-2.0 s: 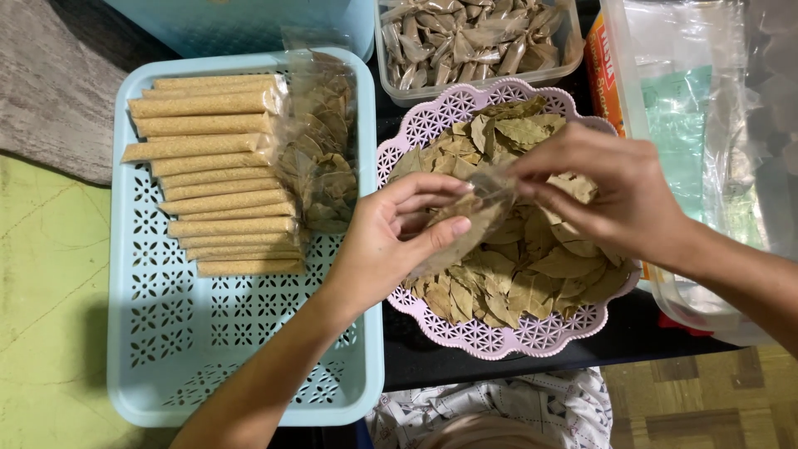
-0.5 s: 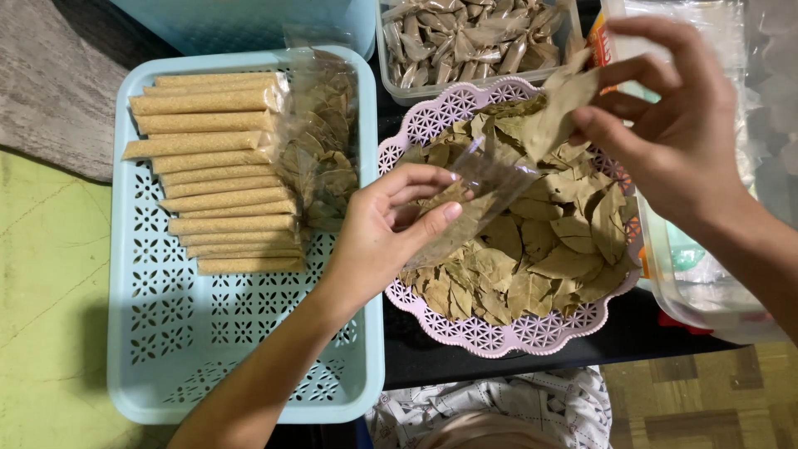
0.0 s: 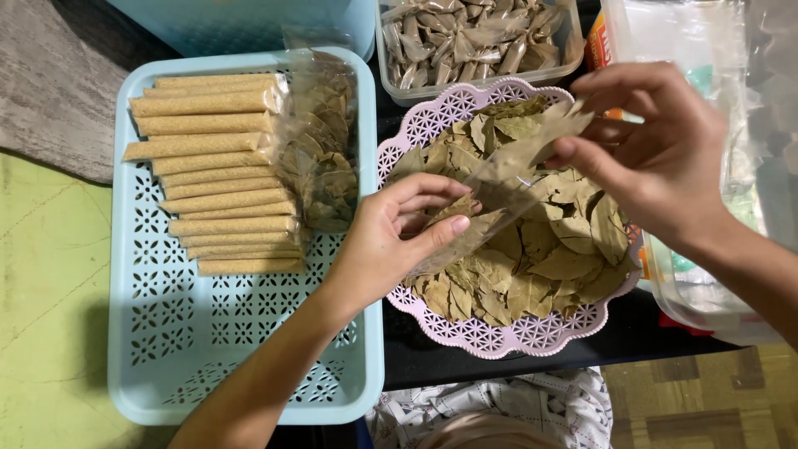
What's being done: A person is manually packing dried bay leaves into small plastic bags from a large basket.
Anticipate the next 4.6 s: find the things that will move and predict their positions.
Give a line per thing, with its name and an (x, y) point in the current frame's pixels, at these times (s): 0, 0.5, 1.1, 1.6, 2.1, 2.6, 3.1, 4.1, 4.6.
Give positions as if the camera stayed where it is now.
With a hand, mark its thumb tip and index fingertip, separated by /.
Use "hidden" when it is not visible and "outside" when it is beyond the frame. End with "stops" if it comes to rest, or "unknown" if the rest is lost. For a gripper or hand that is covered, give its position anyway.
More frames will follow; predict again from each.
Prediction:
small clear plastic bag of bay leaves: (468, 218) (469, 219) (469, 219) (466, 227) (466, 239) (439, 188) (435, 188) (466, 219) (466, 226)
bunch of dried bay leaves: (536, 142) (519, 161) (503, 177) (489, 206) hidden hidden hidden hidden hidden
bunch of dried bay leaves: hidden hidden hidden hidden hidden hidden hidden (547, 144) (507, 190)
left hand: (463, 230)/(464, 195) (463, 230)/(464, 198) (463, 229)/(464, 195) (464, 230)/(468, 200) (469, 230)/(474, 196) (425, 185)/(420, 156) (424, 184)/(416, 150) (463, 229)/(466, 194) (463, 233)/(466, 196)
right hand: (562, 139)/(587, 85) (546, 151)/(585, 112) (552, 164)/(576, 134) (522, 193)/(528, 171) (514, 195)/(509, 179) (539, 152)/(516, 137) (504, 214)/(469, 191) (571, 128)/(592, 86) (540, 172)/(549, 149)

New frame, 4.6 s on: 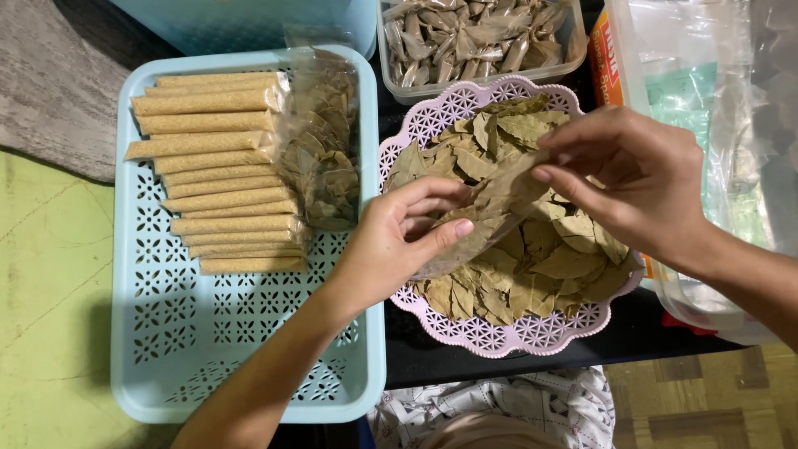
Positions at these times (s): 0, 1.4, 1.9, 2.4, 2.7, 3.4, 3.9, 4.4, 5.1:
small clear plastic bag of bay leaves: (468, 224) (465, 230) (431, 215) (306, 214) (323, 214) (323, 229) (326, 231) (327, 213) (330, 208)
left hand: (465, 232)/(468, 195) (454, 215)/(453, 203) (404, 202)/(406, 186) (280, 205)/(287, 189) (304, 205)/(308, 195) (316, 211)/(298, 154) (331, 218)/(302, 171) (337, 206)/(299, 158) (405, 178)/(357, 126)
right hand: (543, 170)/(551, 147) (539, 169)/(532, 146) (549, 166)/(524, 143) (534, 178)/(508, 165) (529, 182)/(503, 173) (517, 189)/(497, 185) (514, 197)/(497, 192) (514, 199)/(498, 194) (511, 210)/(499, 195)

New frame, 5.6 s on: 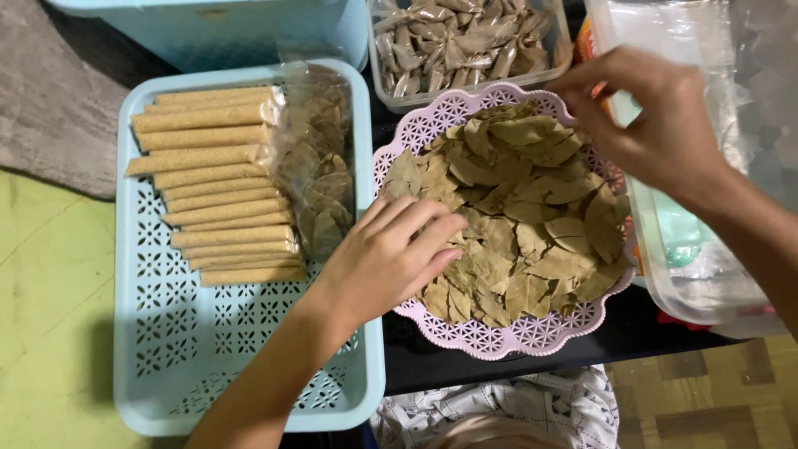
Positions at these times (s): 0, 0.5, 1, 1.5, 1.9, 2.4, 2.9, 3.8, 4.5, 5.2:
small clear plastic bag: hidden hidden hidden (455, 225) (435, 214) (461, 215) (453, 238) (415, 213) (401, 201) (379, 205)
left hand: (454, 251)/(462, 220) (452, 256)/(458, 230) (453, 258)/(463, 239) (434, 217)/(472, 233) (428, 209)/(438, 191) (450, 246)/(455, 224) (452, 244)/(451, 244) (415, 215)/(412, 209) (392, 212)/(392, 202) (359, 205)/(367, 188)
right hand: (576, 93)/(558, 86) (649, 83)/(621, 69) (650, 56)/(653, 7) (486, 247)/(475, 241) (516, 227)/(516, 217) (505, 205)/(477, 176) (502, 206)/(485, 175) (486, 330)/(434, 311) (488, 259)/(474, 240) (484, 250)/(460, 232)

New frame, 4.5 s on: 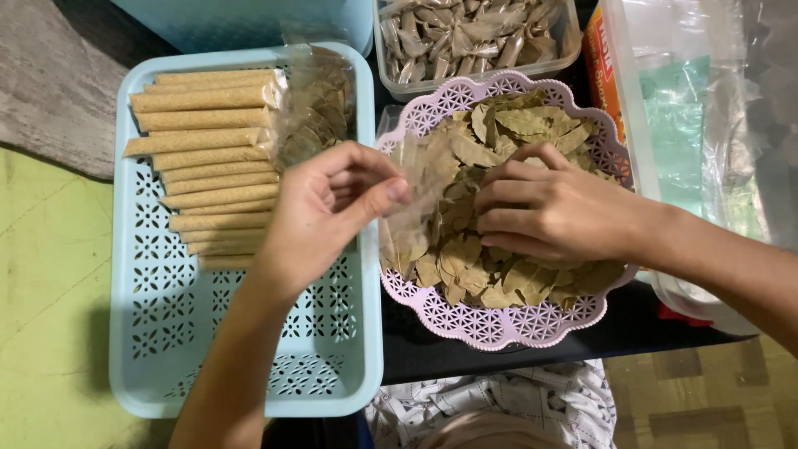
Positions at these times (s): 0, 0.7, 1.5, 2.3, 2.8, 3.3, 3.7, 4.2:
small clear plastic bag: (409, 187) (387, 190) (372, 191) (420, 199) (455, 210) (461, 205) stops
left hand: (399, 197)/(400, 188) (366, 190)/(374, 173) (359, 188)/(368, 170) (400, 203)/(407, 188) (438, 218)/(446, 203) stops
right hand: (494, 250)/(481, 231) (491, 241)/(467, 222) (417, 262)/(380, 234) (443, 234)/(412, 207) (518, 176)/(503, 158) (499, 214)/(489, 146) (529, 158)/(554, 88) (571, 101)/(615, 77)

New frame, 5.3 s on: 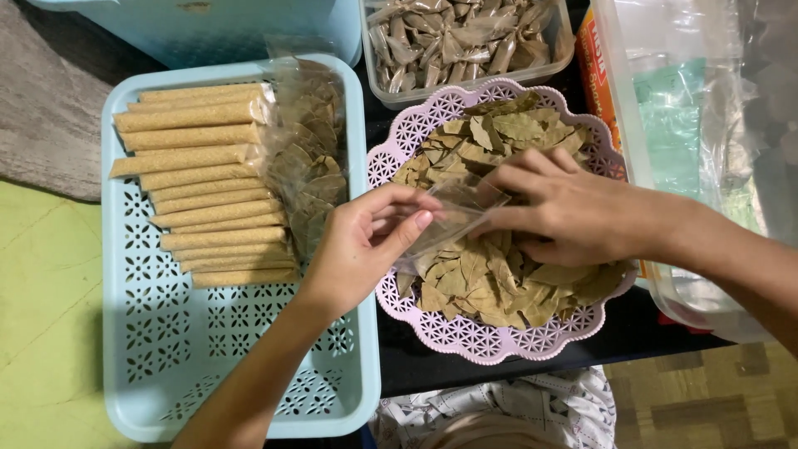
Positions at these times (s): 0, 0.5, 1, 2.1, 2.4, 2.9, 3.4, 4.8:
small clear plastic bag: (445, 222) (441, 213) (426, 201) (448, 229) (449, 237) (448, 240) (444, 239) (433, 226)
bunch of dried bay leaves: hidden hidden hidden (557, 142) (494, 194) (466, 217) (452, 223) (427, 212)
left hand: (423, 229)/(436, 210) (421, 223)/(430, 204) (409, 206)/(419, 189) (431, 234)/(442, 220) (437, 238)/(443, 226) (432, 226)/(449, 222) (438, 238)/(452, 213) (419, 223)/(430, 193)
right hand: (527, 249)/(474, 231) (517, 198)/(500, 182) (530, 181)/(504, 159) (580, 131)/(598, 83) (526, 196)/(524, 158) (495, 204)/(489, 186) (494, 210)/(478, 193) (500, 213)/(482, 196)

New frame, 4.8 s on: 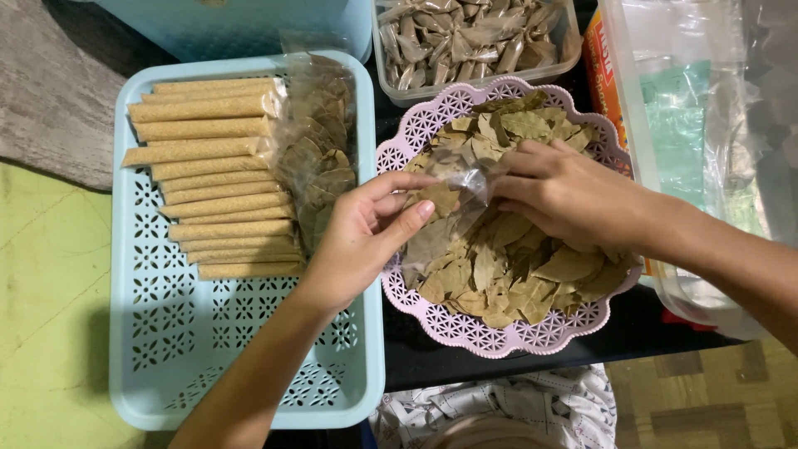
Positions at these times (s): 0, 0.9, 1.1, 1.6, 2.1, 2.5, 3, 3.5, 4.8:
small clear plastic bag: (443, 218) (449, 214) (449, 213) (457, 225) (458, 228) (453, 235) (452, 218) (453, 215) (459, 226)
bunch of dried bay leaves: hidden (510, 122) (526, 129) (479, 200) (478, 212) hidden hidden hidden hidden
left hand: (429, 215)/(440, 186) (434, 217)/(446, 190) (435, 219)/(448, 192) (446, 233)/(458, 204) (451, 233)/(461, 206) (448, 231)/(459, 204) (445, 224)/(453, 198) (444, 224)/(452, 199) (451, 234)/(459, 212)
right hand: (507, 210)/(489, 193) (541, 144)/(547, 94) (554, 125)/(561, 80) (509, 196)/(497, 164) (510, 188)/(511, 170) (502, 210)/(484, 194) (515, 230)/(494, 181) (531, 182)/(517, 163) (518, 191)/(514, 173)

